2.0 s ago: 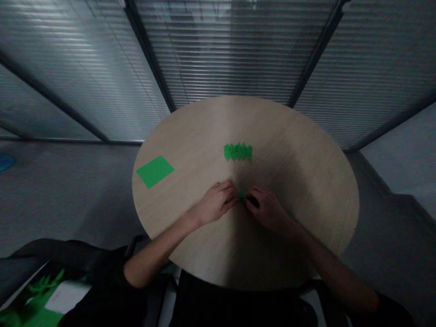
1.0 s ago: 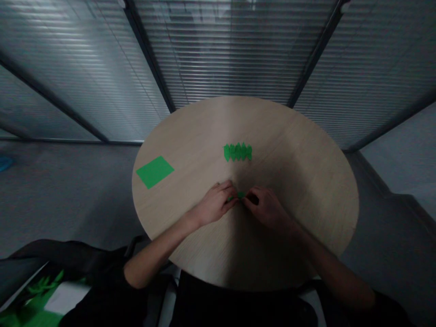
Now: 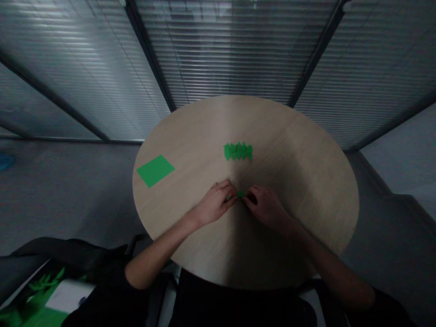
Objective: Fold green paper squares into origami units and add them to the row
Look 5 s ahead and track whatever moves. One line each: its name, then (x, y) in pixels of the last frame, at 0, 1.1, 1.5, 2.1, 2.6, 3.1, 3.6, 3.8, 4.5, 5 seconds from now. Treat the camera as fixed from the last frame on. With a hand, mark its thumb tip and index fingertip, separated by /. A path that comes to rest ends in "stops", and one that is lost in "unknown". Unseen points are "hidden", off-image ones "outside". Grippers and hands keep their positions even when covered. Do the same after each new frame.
left hand: (237, 199)/(235, 201) (235, 197)/(234, 196) (236, 200)/(236, 198) (235, 196)/(238, 192) (240, 193)/(239, 194) (239, 192)/(238, 195) (232, 195)/(241, 192) (230, 197)/(239, 194) (233, 195)/(232, 191) (234, 195)/(232, 192)
right hand: (244, 198)/(246, 201) (242, 197)/(250, 200) (246, 199)/(248, 198) (244, 195)/(243, 197) (245, 193)/(247, 197) (246, 192)/(249, 196) (246, 194)/(243, 190) (248, 194)/(242, 192) stops

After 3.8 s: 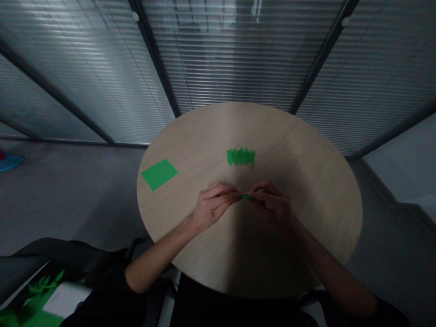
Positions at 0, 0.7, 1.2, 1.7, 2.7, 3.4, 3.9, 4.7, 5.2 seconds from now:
left hand: (233, 201)/(242, 198) (236, 199)/(235, 195) (237, 199)/(235, 196) (240, 202)/(239, 191) stops
right hand: (251, 199)/(245, 196) (253, 201)/(244, 195) (251, 200)/(243, 197) (248, 197)/(245, 191) (249, 206)/(245, 206) stops

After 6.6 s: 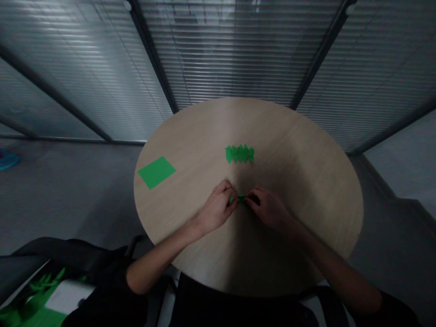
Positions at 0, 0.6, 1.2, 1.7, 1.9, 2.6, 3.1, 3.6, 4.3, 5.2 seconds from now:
left hand: (237, 199)/(238, 202) (235, 199)/(237, 202) (236, 200)/(238, 201) (236, 200)/(237, 202) (236, 199)/(237, 201) (238, 197)/(238, 193) (236, 197)/(234, 193) (237, 198)/(235, 193) (240, 201)/(244, 197) (237, 200)/(241, 197)
right hand: (246, 198)/(246, 201) (245, 198)/(248, 201) (246, 199)/(248, 201) (246, 198)/(249, 202) (245, 198)/(249, 201) (244, 197)/(251, 200) (247, 199)/(253, 200) (247, 200)/(248, 195) (248, 199)/(241, 191) (247, 196)/(244, 202)

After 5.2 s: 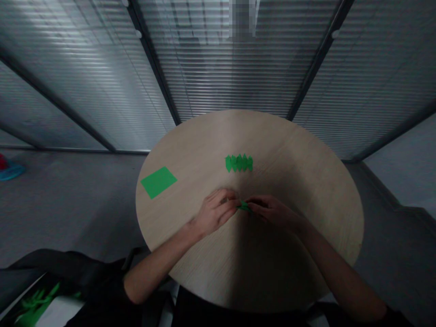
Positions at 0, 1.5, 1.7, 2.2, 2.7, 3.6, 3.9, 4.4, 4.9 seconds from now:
left hand: (237, 209)/(241, 206) (238, 211)/(241, 207) (238, 214)/(240, 210) (238, 214)/(238, 211) (237, 212)/(236, 214) (236, 206)/(234, 210) stops

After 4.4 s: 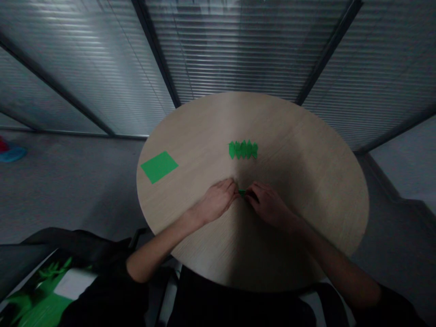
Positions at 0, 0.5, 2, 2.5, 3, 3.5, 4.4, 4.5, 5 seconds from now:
folded green paper piece: (242, 193) (241, 191) (241, 191) (242, 193) (242, 193) (241, 192) (239, 190) (239, 190) (244, 180)
left hand: (239, 195)/(236, 196) (239, 194)/(237, 197) (238, 192)/(236, 196) (238, 192)/(235, 196) (238, 192)/(236, 196) (238, 192)/(235, 196) (236, 192)/(233, 189) (236, 193)/(236, 187) (242, 186)/(241, 190)
right hand: (247, 195)/(246, 198) (245, 193)/(247, 196) (246, 192)/(247, 196) (246, 196)/(247, 198) (248, 197)/(249, 199) (246, 194)/(249, 198) (245, 195)/(249, 191) (246, 194)/(247, 191) (246, 187)/(250, 186)

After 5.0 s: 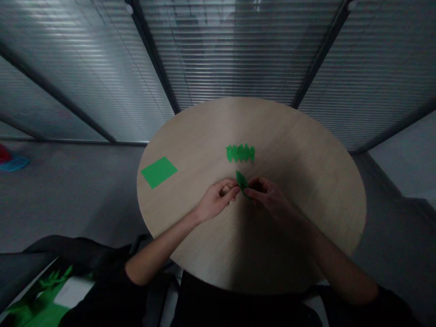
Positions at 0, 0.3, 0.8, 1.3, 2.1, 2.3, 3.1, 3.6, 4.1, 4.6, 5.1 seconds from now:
folded green paper piece: (242, 183) (241, 186) (245, 187) (247, 191) (245, 187) stops
left hand: (240, 189)/(239, 192) (241, 190)/(237, 197) (241, 194)/(237, 197) (238, 199)/(240, 196) (236, 191)/(238, 186) (238, 193)/(241, 189) (240, 188)/(238, 191) (238, 192)/(237, 194) (241, 186)/(237, 190) (244, 189)/(238, 191) (244, 189)/(238, 191)

